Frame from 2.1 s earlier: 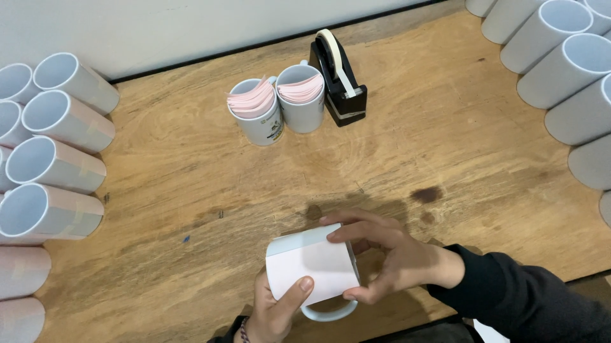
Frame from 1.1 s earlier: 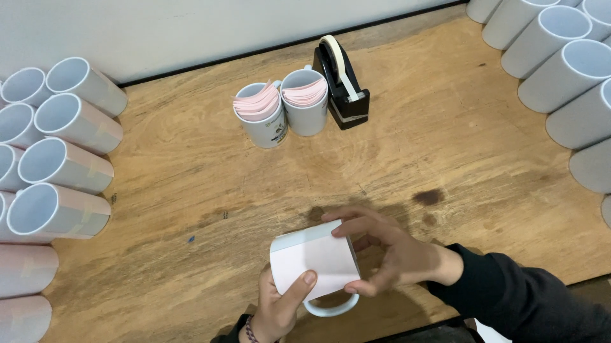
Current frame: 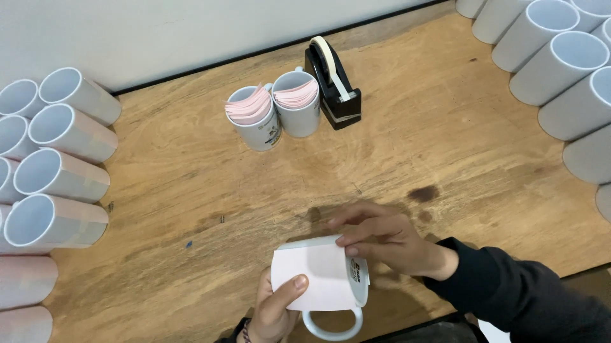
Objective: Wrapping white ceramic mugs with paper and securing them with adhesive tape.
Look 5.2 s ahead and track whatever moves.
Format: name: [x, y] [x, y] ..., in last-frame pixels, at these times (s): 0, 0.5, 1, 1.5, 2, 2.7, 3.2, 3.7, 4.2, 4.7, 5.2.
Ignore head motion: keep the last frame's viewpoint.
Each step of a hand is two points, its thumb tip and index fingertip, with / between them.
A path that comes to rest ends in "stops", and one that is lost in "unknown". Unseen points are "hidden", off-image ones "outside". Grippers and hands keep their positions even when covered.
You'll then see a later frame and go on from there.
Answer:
white mug wrapped in pink paper: [319, 274] [318, 272] [304, 266] [287, 254] [285, 250] [277, 249] [277, 247] [276, 247] [278, 248] [293, 256] [294, 263]
short strip of tape: hidden hidden hidden hidden [347, 110] [338, 177] [300, 276] [299, 277] [301, 271] hidden hidden
left hand: [303, 278]/[316, 262] [301, 275]/[316, 260] [285, 269]/[300, 253] [270, 256]/[282, 240] [268, 251]/[279, 234] [269, 251]/[279, 234] [275, 254]/[285, 245] [281, 259]/[289, 258] [283, 261]/[291, 257] [289, 261]/[300, 252] [287, 270]/[298, 256]
right hand: [351, 250]/[340, 242] [359, 199]/[349, 196] [366, 89]/[364, 83] [342, 86]/[343, 87] [347, 102]/[348, 105] [341, 176]/[339, 181] [306, 273]/[304, 270] [301, 269]/[303, 270] [303, 270]/[314, 269] [309, 293]/[347, 276] [309, 281]/[319, 221]

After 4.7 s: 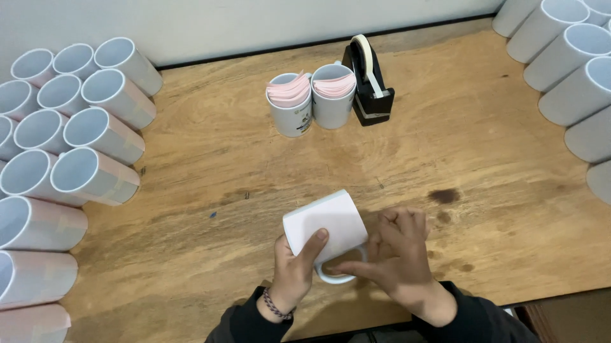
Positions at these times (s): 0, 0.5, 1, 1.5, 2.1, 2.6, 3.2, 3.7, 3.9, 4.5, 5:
white mug wrapped in pink paper: [325, 229] [327, 233] [339, 244] [342, 249] [344, 247] [345, 248] [345, 249] [339, 248] [342, 244] [347, 235] [344, 235]
left hand: [322, 232]/[330, 227] [320, 238]/[330, 229] [325, 252]/[338, 236] [328, 262]/[340, 241] [332, 263]/[342, 236] [335, 265]/[342, 237] [335, 267]/[341, 236] [333, 265]/[337, 238] [339, 264]/[341, 232] [331, 241]/[338, 227] [328, 236]/[336, 225]
right hand: [335, 266]/[373, 254] [343, 248]/[355, 197] [385, 285]/[368, 232] [381, 286]/[369, 220] [382, 280]/[372, 222] [386, 282]/[376, 226] [385, 283]/[378, 226] [401, 251]/[365, 200] [383, 252]/[360, 207] [376, 240]/[365, 201] [375, 231]/[363, 203]

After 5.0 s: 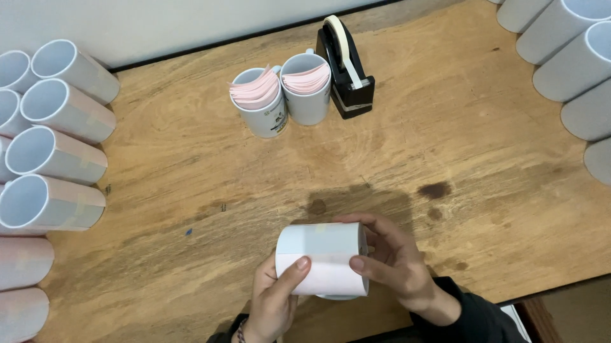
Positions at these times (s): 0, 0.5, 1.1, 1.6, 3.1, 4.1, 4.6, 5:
left hand: [305, 260]/[316, 242] [296, 253]/[313, 241] [291, 251]/[308, 239] [300, 268]/[314, 248] [306, 270]/[318, 248] [300, 269]/[313, 253] [300, 266]/[311, 250] [300, 263]/[311, 248]
right hand: [353, 259]/[340, 223] [351, 282]/[340, 217] [356, 310]/[337, 217] [357, 298]/[343, 230] [358, 259]/[343, 231] [379, 145]/[367, 132] [353, 74]/[362, 84] [360, 80]/[364, 84]

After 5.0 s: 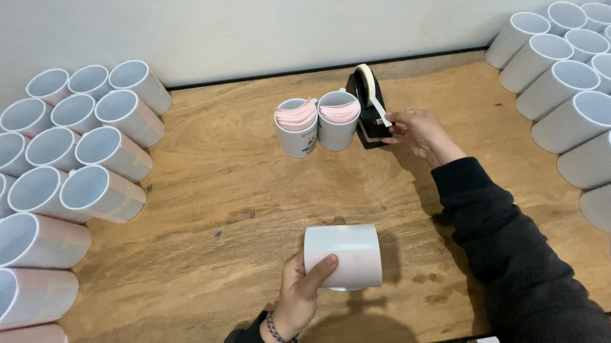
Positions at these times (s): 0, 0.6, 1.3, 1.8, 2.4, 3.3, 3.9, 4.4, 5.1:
white mug wrapped in pink paper: [343, 256] [342, 256] [339, 252] [335, 254] [337, 255] [346, 257] [339, 338] [127, 263] [97, 261]
short strip of tape: [387, 121] [384, 131] [354, 255] [349, 260] [352, 260] [358, 262] hidden hidden hidden
left hand: [332, 257]/[340, 248] [330, 256]/[340, 245] [331, 257]/[343, 246] [330, 259]/[342, 245] [336, 269]/[349, 264] [342, 270]/[353, 276] outside/[332, 329] [163, 314]/[86, 274] [124, 284]/[69, 275]
right hand: [386, 114]/[388, 118] [386, 125]/[390, 130] [361, 251]/[359, 256] [349, 257]/[349, 257] [352, 263]/[372, 237] [352, 285]/[385, 227] outside/[314, 302] [150, 295]/[138, 232] [125, 281]/[101, 234]

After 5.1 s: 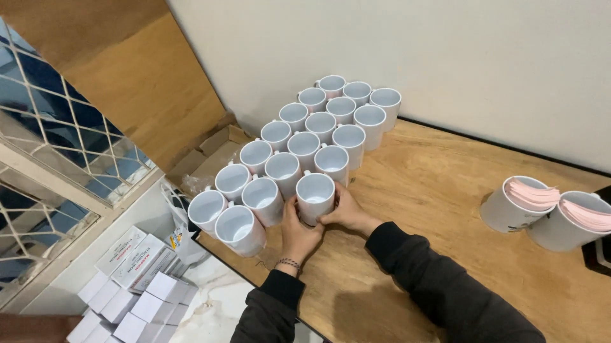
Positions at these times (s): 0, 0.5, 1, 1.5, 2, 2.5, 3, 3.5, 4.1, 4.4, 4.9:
white mug wrapped in pink paper: [315, 198] [309, 187] [309, 183] [346, 173] stops
plain white mug: outside outside outside outside outside [519, 242] [551, 242] [564, 254] [521, 261] [538, 288] [545, 294]
left hand: [320, 223]/[298, 195] [315, 211]/[293, 185] [316, 206]/[291, 183] [329, 229]/[291, 211] [444, 219]/[432, 195] [550, 262]/[522, 232] [579, 256]/[563, 220] outside [533, 240]/[542, 240] [554, 259]/[565, 269] [564, 260]/[580, 286]
right hand: [317, 221]/[320, 182] [311, 209]/[327, 176] [313, 203]/[327, 171] [326, 227]/[333, 194] [454, 194]/[460, 181] [547, 259]/[603, 238] [556, 252]/outside [600, 271]/outside [610, 179]/[596, 177] [583, 177]/[582, 186] [585, 169]/[585, 180]

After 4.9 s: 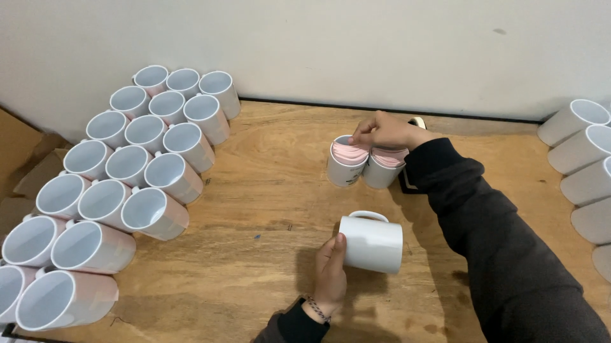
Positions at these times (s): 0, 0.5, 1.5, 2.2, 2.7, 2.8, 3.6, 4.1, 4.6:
left hand: [339, 234]/[360, 247] [337, 234]/[360, 242] [338, 234]/[361, 233] [338, 235]/[361, 237] stops
right hand: [350, 141]/[356, 148] [349, 143]/[354, 150] [349, 143]/[352, 150] [347, 140]/[360, 147] [348, 137]/[344, 138] [349, 142]/[348, 145] [346, 134]/[351, 140] [344, 135]/[360, 141] [345, 135]/[340, 136]

